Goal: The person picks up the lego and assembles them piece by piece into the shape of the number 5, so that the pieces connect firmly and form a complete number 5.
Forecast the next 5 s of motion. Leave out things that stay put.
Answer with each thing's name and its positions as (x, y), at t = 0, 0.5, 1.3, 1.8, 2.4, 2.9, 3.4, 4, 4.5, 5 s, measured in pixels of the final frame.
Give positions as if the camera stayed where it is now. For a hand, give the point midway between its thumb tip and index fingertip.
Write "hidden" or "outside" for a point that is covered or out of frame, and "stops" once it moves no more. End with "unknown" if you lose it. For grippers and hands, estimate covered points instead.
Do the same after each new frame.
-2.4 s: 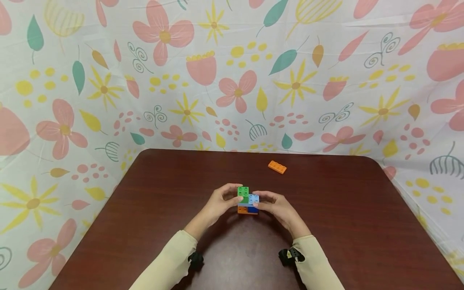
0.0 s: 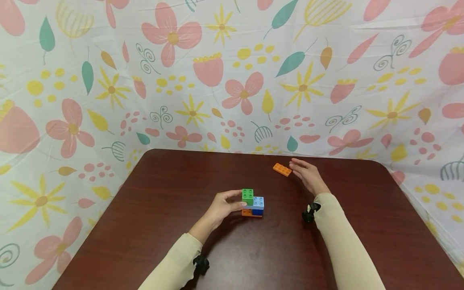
right hand: (299, 161) (296, 163) (291, 169) (290, 171) (292, 170) (293, 170) (293, 170) (295, 170) (294, 170) (290, 171)

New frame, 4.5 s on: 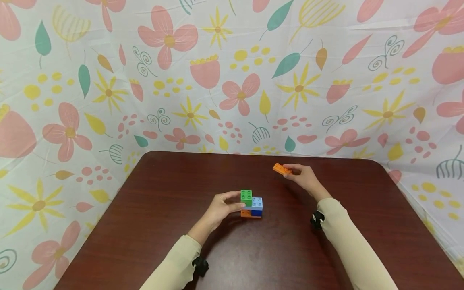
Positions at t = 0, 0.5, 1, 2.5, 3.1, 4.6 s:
flat orange lego plate: (281, 169) (278, 170) (273, 174) (255, 192) stops
right hand: (292, 170) (288, 171) (283, 176) (264, 194) (261, 194) (257, 194)

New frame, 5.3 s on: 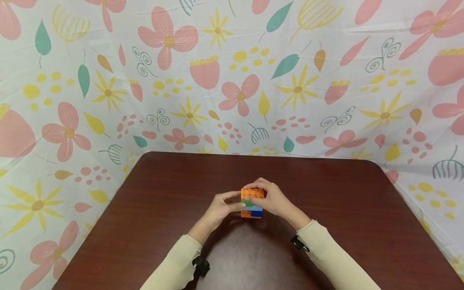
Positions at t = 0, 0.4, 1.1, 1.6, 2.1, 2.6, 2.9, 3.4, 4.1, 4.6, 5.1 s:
flat orange lego plate: (252, 193) (252, 192) (252, 193) (252, 193) (253, 193) (253, 192) (253, 190) (255, 178) (255, 175) (254, 179) (254, 180)
green, blue and orange lego stack: (252, 208) (251, 207) (252, 208) (252, 207) (251, 208) (251, 207) (252, 205) (254, 198) stops
left hand: (252, 198) (252, 199) (250, 195) (249, 192) (251, 193) (251, 192) (251, 190) (253, 178) (253, 175) (254, 179) (254, 180)
right hand: (252, 194) (254, 192) (270, 184) (269, 196) (267, 204) (267, 205) (267, 203) (271, 194) stops

